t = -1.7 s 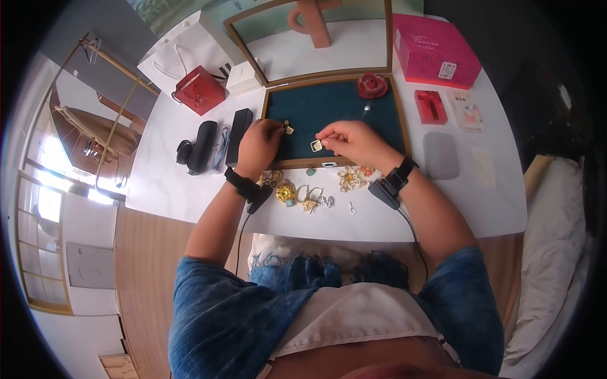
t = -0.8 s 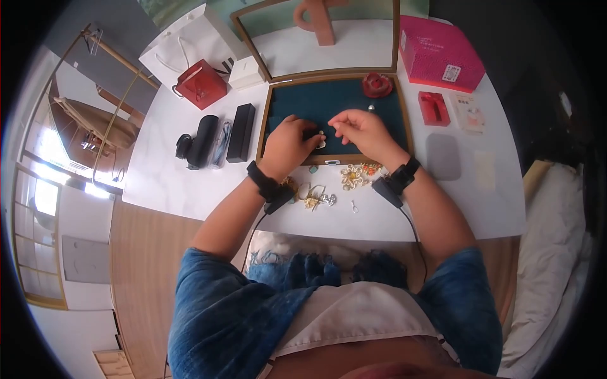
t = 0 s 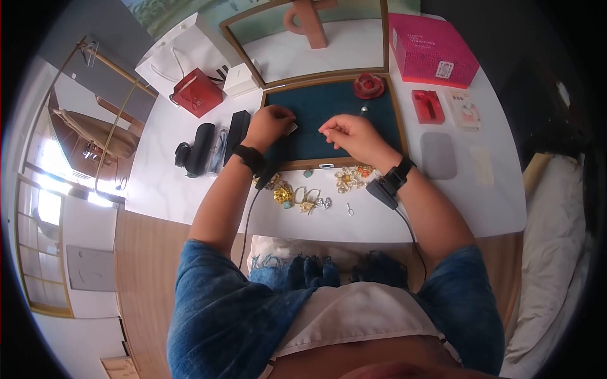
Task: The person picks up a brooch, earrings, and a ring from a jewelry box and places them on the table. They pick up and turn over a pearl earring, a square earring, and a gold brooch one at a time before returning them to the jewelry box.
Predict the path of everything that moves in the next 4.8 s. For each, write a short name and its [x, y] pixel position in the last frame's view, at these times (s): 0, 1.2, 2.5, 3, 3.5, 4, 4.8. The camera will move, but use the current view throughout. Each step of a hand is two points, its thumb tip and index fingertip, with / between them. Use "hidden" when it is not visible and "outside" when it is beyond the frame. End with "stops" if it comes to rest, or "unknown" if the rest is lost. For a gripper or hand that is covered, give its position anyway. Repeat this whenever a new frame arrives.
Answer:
left hand: [291, 118]/[289, 118] [290, 116]/[288, 117] [295, 120]/[293, 119] [292, 119]/[292, 118] [286, 127]/[291, 123] [267, 161]/[274, 151] [283, 200]/[277, 179]

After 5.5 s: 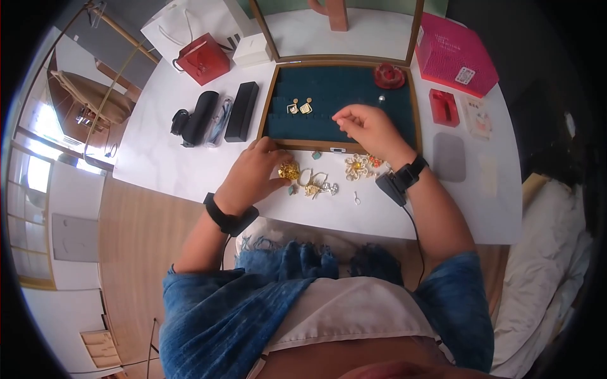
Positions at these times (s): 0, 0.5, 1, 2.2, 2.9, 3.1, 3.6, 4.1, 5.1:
gold flower brooch: [288, 170] [287, 163] [300, 140] [344, 103] [344, 100] stops
left hand: [284, 181]/[291, 160] [283, 172]/[287, 157] [296, 151]/[292, 137] [332, 106]/[334, 89] [336, 111]/[332, 90] [333, 108]/[331, 89] [334, 107]/[332, 88] [337, 108]/[332, 87] [328, 102]/[332, 87]
right hand: [339, 122]/[335, 119] [340, 122]/[336, 120] [339, 122]/[334, 120] [354, 105]/[346, 103] [354, 101]/[347, 104] [351, 105]/[344, 110] [354, 103]/[347, 103] [349, 110]/[341, 95] [350, 108]/[349, 87]

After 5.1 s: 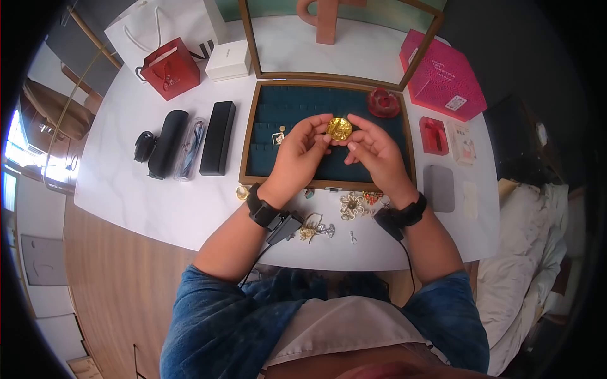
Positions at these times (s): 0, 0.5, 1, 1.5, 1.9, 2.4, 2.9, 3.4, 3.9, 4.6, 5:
gold flower brooch: [340, 129] [336, 128] [339, 133] [338, 132] [337, 133] [338, 137] [335, 135] [338, 138] [340, 139] [335, 139] [330, 140]
left hand: [327, 138]/[330, 118] [324, 129]/[328, 118] [337, 142]/[335, 121] [336, 144]/[333, 121] [338, 147]/[333, 119] [342, 153]/[339, 123] [341, 150]/[335, 122] [340, 154]/[338, 125] [339, 156]/[343, 126] [338, 153]/[337, 128] [331, 152]/[333, 128]
right hand: [351, 145]/[348, 119] [351, 144]/[345, 124] [350, 145]/[342, 134] [351, 143]/[344, 131] [350, 145]/[343, 133] [347, 148]/[341, 136] [349, 145]/[343, 130] [352, 143]/[344, 133] [352, 142]/[346, 134] [349, 145]/[342, 135] [349, 145]/[341, 135]

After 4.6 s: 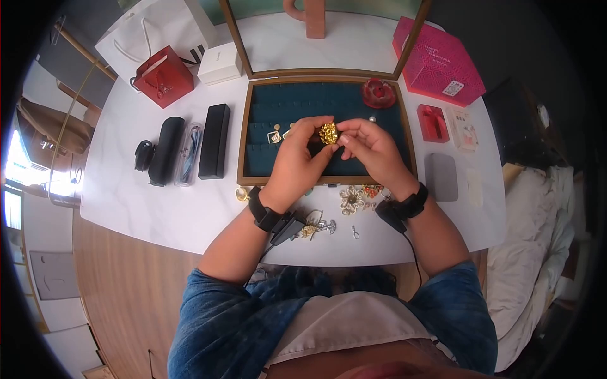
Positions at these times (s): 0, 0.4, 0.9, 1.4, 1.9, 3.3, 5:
gold flower brooch: [329, 134] [324, 135] [328, 145] stops
left hand: [333, 148]/[331, 122] [327, 147]/[326, 123] [329, 154]/[331, 137] [335, 157]/[334, 141] stops

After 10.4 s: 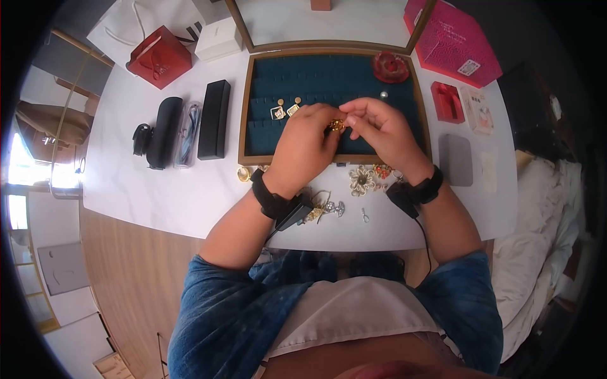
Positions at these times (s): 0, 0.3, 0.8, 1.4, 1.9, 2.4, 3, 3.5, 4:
gold flower brooch: [337, 125] [336, 123] [335, 118] [335, 112] [334, 111] [335, 114] stops
left hand: [340, 130]/[341, 116] [339, 128]/[342, 116] [336, 124]/[339, 113] [339, 116]/[337, 107] [341, 116]/[338, 105] [344, 119]/[342, 108] [342, 117]/[344, 104] stops

